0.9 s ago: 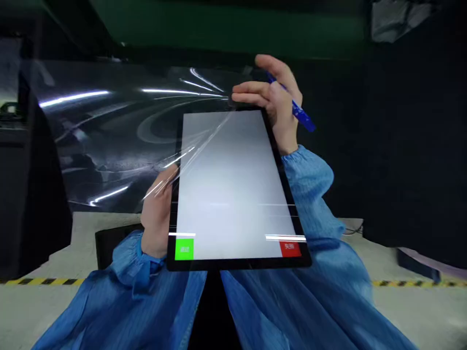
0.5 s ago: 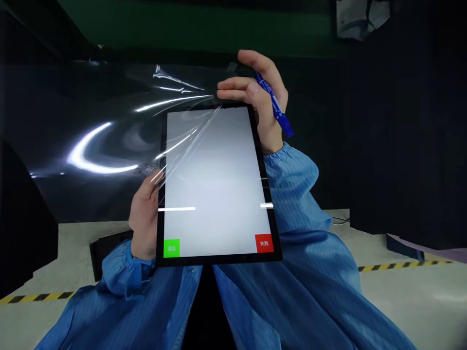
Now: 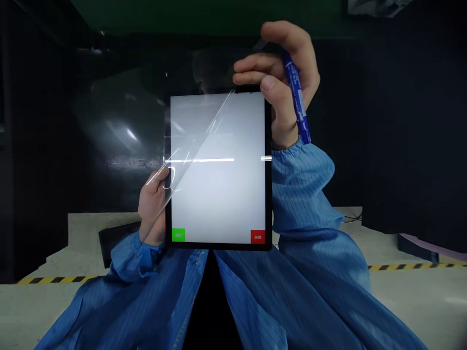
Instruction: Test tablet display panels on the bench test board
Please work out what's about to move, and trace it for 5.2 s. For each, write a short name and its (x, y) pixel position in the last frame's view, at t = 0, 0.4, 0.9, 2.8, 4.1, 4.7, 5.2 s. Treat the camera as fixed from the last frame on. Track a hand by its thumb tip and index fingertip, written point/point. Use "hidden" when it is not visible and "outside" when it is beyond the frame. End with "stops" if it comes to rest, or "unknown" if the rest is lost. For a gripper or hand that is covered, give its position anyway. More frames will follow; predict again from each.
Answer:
blue marker pen: (296, 97) (305, 96) (296, 184) (289, 234) (281, 231) stops
clear protective film: (157, 141) (208, 169) (185, 174) (193, 207) (197, 205) stops
left hand: (159, 169)/(170, 161) (166, 172)/(172, 164) (170, 190)/(176, 183) (169, 195)/(169, 195) (171, 184)/(164, 184) (173, 186)/(165, 190) (172, 188)/(168, 190)
right hand: (259, 77)/(269, 30) (280, 56)/(266, 45) (226, 217)/(225, 193) (222, 229)/(272, 249) (223, 234)/(261, 244) stops

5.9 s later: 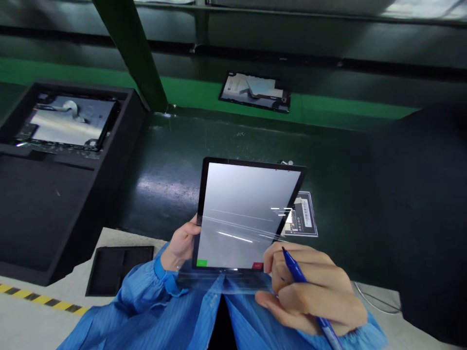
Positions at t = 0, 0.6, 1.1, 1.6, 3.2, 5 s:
tablet display panel: (243, 218) (251, 224) (242, 217) (235, 211) (228, 210) (229, 210)
blue marker pen: (312, 301) (311, 302) (309, 301) (303, 295) (285, 217) (288, 209)
clear protective film: (232, 253) (236, 264) (231, 257) (226, 253) (227, 228) (229, 229)
left hand: (203, 230)/(201, 227) (201, 240)/(206, 238) unknown
right hand: (259, 287)/(293, 312) (262, 299)/(307, 336) (259, 288)/(290, 318) (253, 286)/(287, 311) (263, 229)/(292, 245) (275, 227)/(286, 242)

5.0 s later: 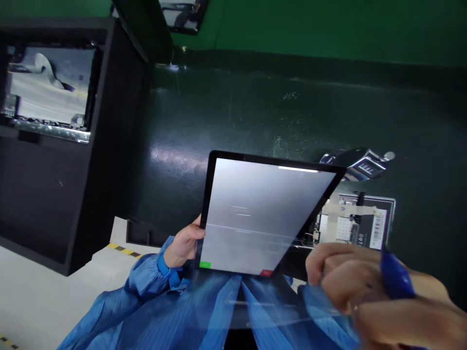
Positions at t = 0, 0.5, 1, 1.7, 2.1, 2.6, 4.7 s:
tablet display panel: (255, 219) (258, 219) (259, 218) (251, 244) (261, 340) (237, 214) (239, 183)
blue marker pen: (400, 284) hidden hidden hidden hidden hidden (235, 324)
clear protective film: (259, 272) hidden hidden (251, 242) (261, 336) (238, 209) (239, 186)
left hand: (206, 234)/(210, 228) (206, 233)/(217, 231) (208, 232)/(219, 225) (214, 205)/(230, 205) (227, 242)/(249, 240) (124, 184)/(217, 186) (191, 185)/(230, 178)

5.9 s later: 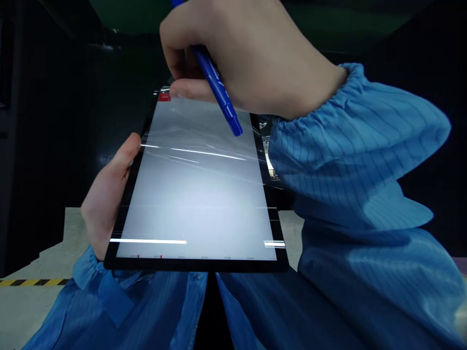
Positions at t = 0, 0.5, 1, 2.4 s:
tablet display panel: (206, 170) (196, 163) (198, 175) (183, 164)
blue marker pen: (212, 76) (214, 80) (213, 85) (161, 45)
clear protective film: (208, 136) (208, 132) (207, 135) (177, 126)
left hand: (139, 133)/(150, 147) (124, 131)/(145, 132) (136, 136)/(155, 139) (116, 145)/(107, 144)
right hand: (140, 90)/(189, 84) (161, 94)/(194, 77) (150, 91)/(179, 71) (119, 64)/(140, 72)

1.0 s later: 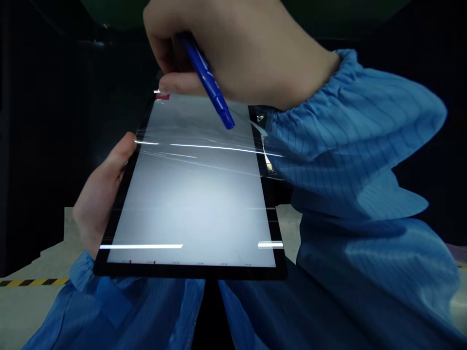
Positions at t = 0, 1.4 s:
tablet display panel: (196, 173) (180, 162)
blue marker pen: (207, 80) (152, 39)
clear protective film: (203, 131) (172, 123)
left hand: (131, 135)/(151, 137) (111, 144)/(102, 144)
right hand: (141, 86)/(172, 66) (109, 60)/(131, 67)

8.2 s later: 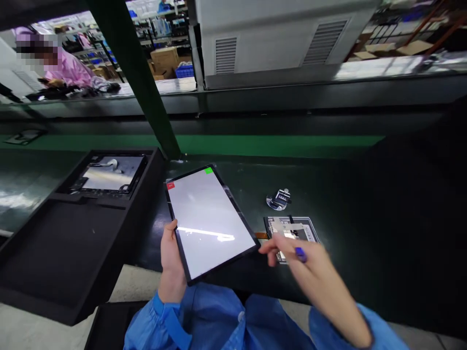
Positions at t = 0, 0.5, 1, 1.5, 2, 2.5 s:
tablet display panel: (209, 220) (210, 216) (249, 282) (238, 260) (244, 250) (251, 250)
blue marker pen: (299, 254) (286, 263) (304, 226) (322, 186) (349, 276) (297, 248)
clear protective film: (209, 218) (211, 213) (249, 282) (238, 260) (247, 245) (249, 262)
left hand: (182, 222)/(190, 220) (192, 239)/(194, 219) (195, 220)/(211, 225) (208, 246)/(207, 251) (208, 247)/(217, 241) (210, 255)/(220, 253)
right hand: (269, 234)/(261, 259) (265, 236)/(258, 250) unknown

